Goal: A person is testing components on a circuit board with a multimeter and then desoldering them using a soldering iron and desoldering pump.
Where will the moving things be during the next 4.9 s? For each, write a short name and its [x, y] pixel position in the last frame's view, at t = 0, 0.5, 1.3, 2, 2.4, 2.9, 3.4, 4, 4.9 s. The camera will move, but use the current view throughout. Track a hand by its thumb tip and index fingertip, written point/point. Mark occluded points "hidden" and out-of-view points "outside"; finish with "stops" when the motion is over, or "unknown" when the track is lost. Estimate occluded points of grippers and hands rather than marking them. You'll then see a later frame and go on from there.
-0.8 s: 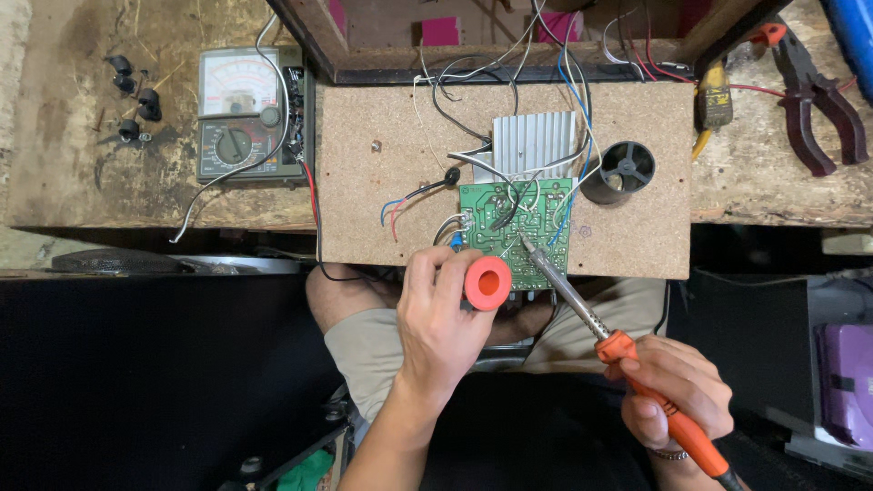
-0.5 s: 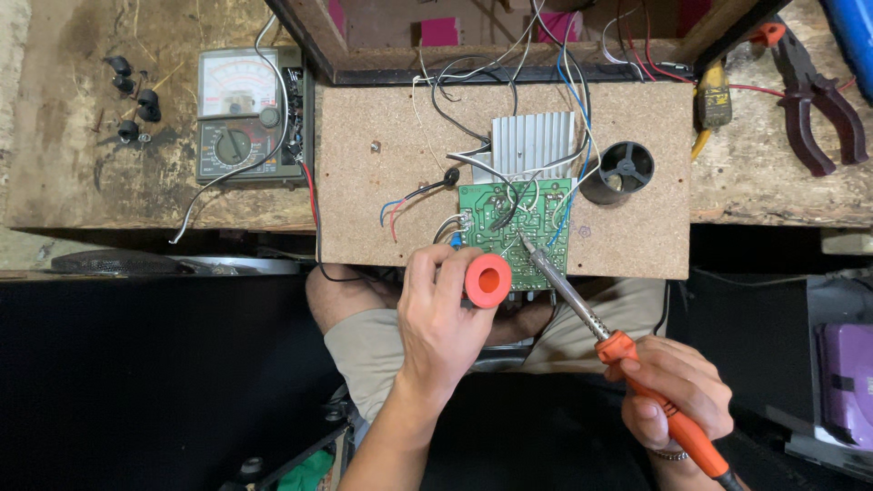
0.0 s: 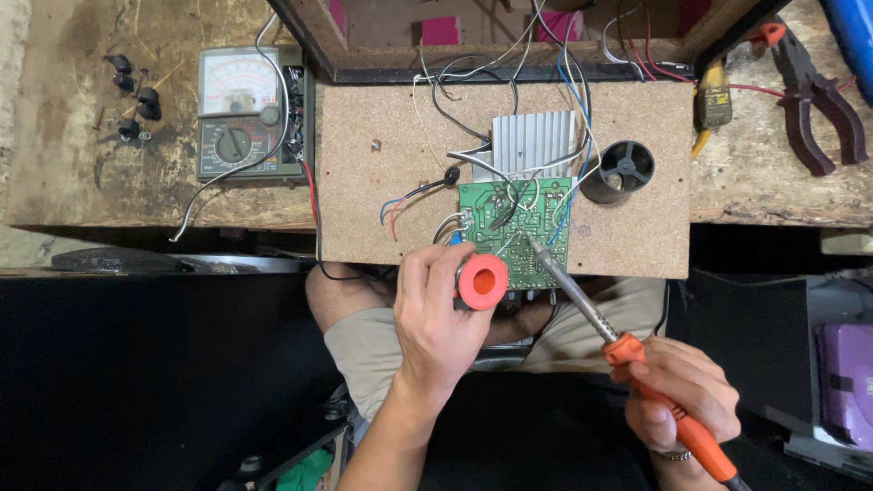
orange solder wire spool: [482, 281] [493, 276] [489, 275] [480, 276] [496, 270] [499, 268] [492, 272] [488, 274] [326, 163]
left hand: [486, 266]/[471, 251] [496, 262]/[482, 251] [493, 259]/[478, 249] [487, 260]/[466, 249] [493, 257]/[479, 243] [492, 257]/[483, 239] [488, 258]/[476, 246] [492, 260]/[471, 243] [370, 150]/[316, 130]
right hand: [658, 407]/[638, 372] [653, 402]/[637, 366] [662, 407]/[642, 370] [655, 405]/[638, 369] [649, 404]/[632, 368] [653, 407]/[634, 370] [657, 409]/[636, 370] [650, 405]/[632, 368] outside

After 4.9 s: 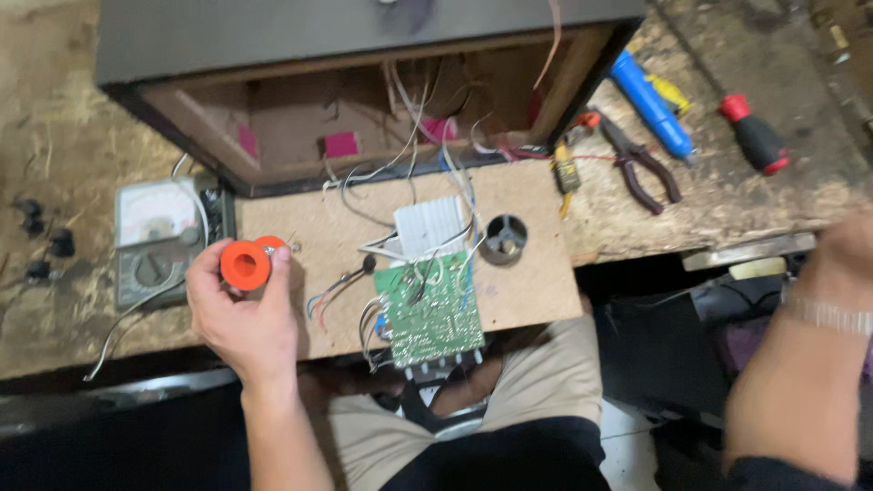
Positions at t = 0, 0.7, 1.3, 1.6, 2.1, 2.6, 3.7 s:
orange solder wire spool: [250, 265] [282, 247] stops
black multimeter probe with lead: hidden hidden [355, 419] [391, 448] [537, 429] [484, 407] [455, 351]
left hand: [285, 251]/[230, 243] [258, 361]/[208, 370] [284, 432]/[317, 425] [292, 479]/[320, 432] [268, 403]/[203, 375] [439, 381]/[400, 336] [446, 357]/[402, 303]
right hand: [857, 158]/[847, 150] outside unknown

